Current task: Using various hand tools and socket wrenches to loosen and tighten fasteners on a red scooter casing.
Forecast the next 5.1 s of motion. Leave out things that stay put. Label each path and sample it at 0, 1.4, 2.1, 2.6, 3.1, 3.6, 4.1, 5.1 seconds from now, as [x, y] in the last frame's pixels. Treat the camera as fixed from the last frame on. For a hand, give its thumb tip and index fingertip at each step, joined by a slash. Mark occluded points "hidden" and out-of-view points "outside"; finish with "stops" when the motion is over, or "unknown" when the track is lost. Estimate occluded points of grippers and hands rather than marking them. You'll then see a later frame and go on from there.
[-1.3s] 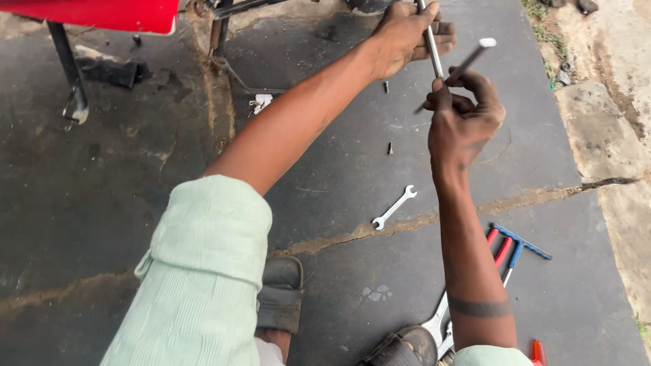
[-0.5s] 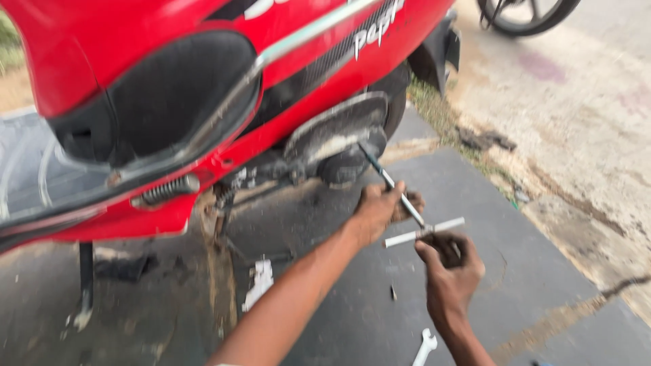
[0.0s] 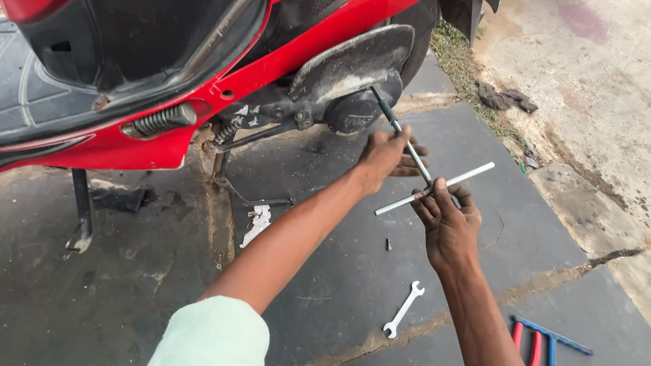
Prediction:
T-handle socket wrench with teal sleeve: [407, 145] [393, 178] [396, 180] [398, 166] [396, 155] [400, 158] [401, 147] [389, 153]
left hand: [414, 129]/[422, 144] [401, 113]/[390, 85] [405, 95]/[397, 59] [388, 124]/[385, 89] [399, 129]/[381, 94] [400, 133]/[379, 97] [419, 165]/[421, 181] [403, 145]/[404, 158]
right hand: [442, 184]/[447, 184] [409, 207]/[416, 209] [411, 197]/[416, 196] [428, 189]/[423, 184] [425, 196]/[420, 194] [432, 194]/[420, 192] [428, 191]/[448, 167] [451, 243]/[435, 234]

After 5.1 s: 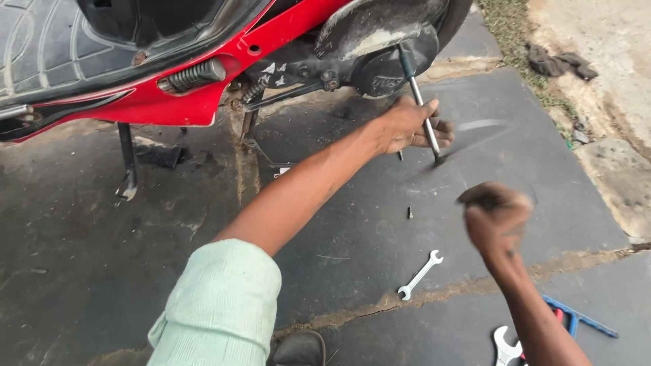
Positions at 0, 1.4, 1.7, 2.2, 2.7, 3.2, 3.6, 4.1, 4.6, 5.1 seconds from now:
T-handle socket wrench with teal sleeve: [421, 110] [355, 254] [356, 254] [351, 157] [357, 156] [350, 146] [365, 112] [381, 78] [391, 95] [393, 80]
small metal bolt: hidden [406, 156] [413, 199] [443, 187] stops
left hand: [437, 100]/[438, 116] [355, 282]/[353, 282] [359, 265]/[352, 268] [360, 187]/[358, 192] [328, 48]/outside [336, 99]/[317, 71] [381, 78]/[367, 49] [397, 42]/[383, 16] [409, 60]/[387, 46] [340, 159]/[341, 133]
right hand: [480, 207]/[463, 197] [405, 155]/[411, 152] [407, 201]/[415, 194] [345, 235]/[334, 216] [377, 204]/[357, 202] [361, 191]/[347, 188] [356, 162]/[346, 158] [375, 119]/[354, 118] [382, 138]/[370, 140] [419, 124]/[411, 129]

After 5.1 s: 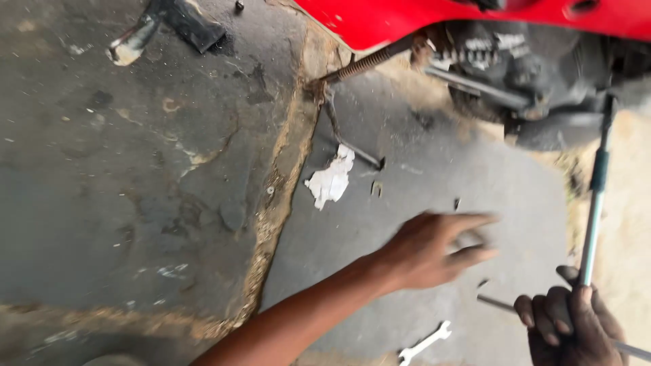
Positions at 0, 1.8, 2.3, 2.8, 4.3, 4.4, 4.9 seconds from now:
T-handle socket wrench with teal sleeve: [595, 213] [592, 176] [625, 181] [634, 186] [590, 189] [613, 199] [559, 182]
left hand: [491, 256]/[496, 217] [559, 287]/[570, 243] outside/[624, 270] outside [605, 207]/[574, 210] [601, 207]/[569, 208] [572, 192]/[548, 194]

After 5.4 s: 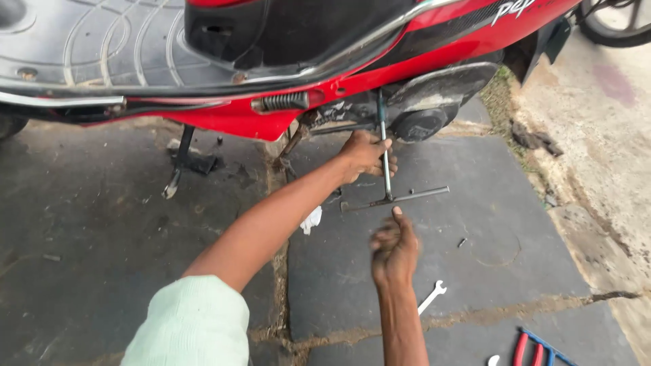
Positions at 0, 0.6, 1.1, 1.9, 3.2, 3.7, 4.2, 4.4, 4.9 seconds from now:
left hand: [389, 143]/[390, 154] [389, 138]/[391, 150] [388, 134]/[391, 145] [398, 158]/[394, 164] [392, 133]/[393, 143] [397, 153]/[391, 152] [394, 146]/[391, 151] [393, 139]/[392, 146] [390, 132]/[392, 145]
right hand: [394, 212]/[394, 210] [411, 206]/[374, 207] [382, 213]/[389, 211] [394, 203]/[422, 197] [372, 218]/[369, 218] [385, 196]/[387, 187] [379, 206]/[398, 204] [388, 211]/[371, 214] [423, 214]/[402, 213]

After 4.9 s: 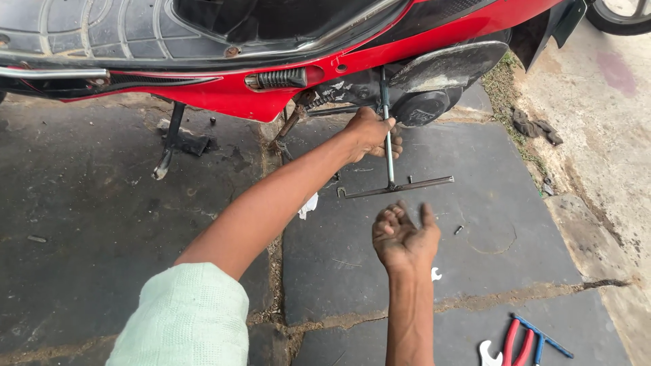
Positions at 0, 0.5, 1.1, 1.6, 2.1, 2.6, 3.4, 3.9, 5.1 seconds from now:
T-handle socket wrench with teal sleeve: [388, 134] [387, 132] [387, 141] [388, 142] [384, 133] [377, 135] [305, 183] [279, 228] [339, 241]
left hand: [393, 118]/[395, 131] [392, 114]/[394, 127] [391, 115]/[394, 126] [393, 118]/[394, 126] [395, 144]/[388, 141] [387, 130]/[386, 133] [310, 196]/[304, 202] [284, 232]/[278, 239] [346, 246]/[340, 251]
right hand: [425, 202]/[404, 201] [393, 212]/[397, 210] [386, 199]/[386, 200] [405, 194]/[384, 198] [404, 198]/[399, 196] [376, 203]/[374, 197] [375, 103]/[383, 98] [406, 90]/[416, 91] [402, 254]/[401, 241]

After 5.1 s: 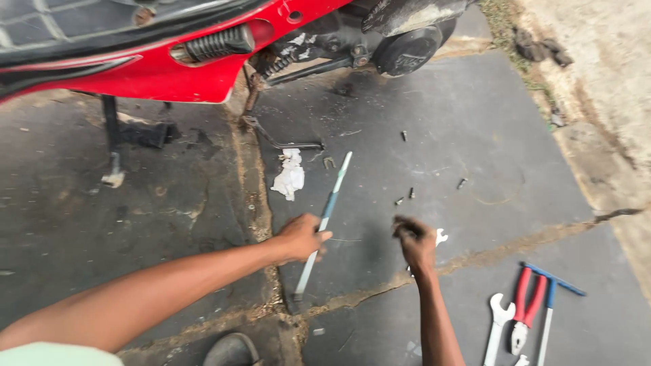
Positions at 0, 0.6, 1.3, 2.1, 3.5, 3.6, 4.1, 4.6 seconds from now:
T-handle socket wrench with teal sleeve: [321, 229] [347, 150] [342, 138] [333, 101] [336, 95] [329, 102] [327, 87] [323, 75]
left hand: [330, 234]/[323, 240] [356, 145]/[356, 156] [357, 130]/[355, 146] [345, 85]/[348, 105] [338, 73]/[334, 104] [337, 81]/[333, 113] [335, 67]/[329, 100] [331, 49]/[328, 84]
right hand: [395, 231]/[393, 217] [350, 213]/[350, 183] [353, 200]/[336, 187] [343, 139]/[321, 131] [340, 126]/[327, 121] [335, 141]/[322, 135] [334, 120]/[318, 117] [336, 105]/[318, 99]

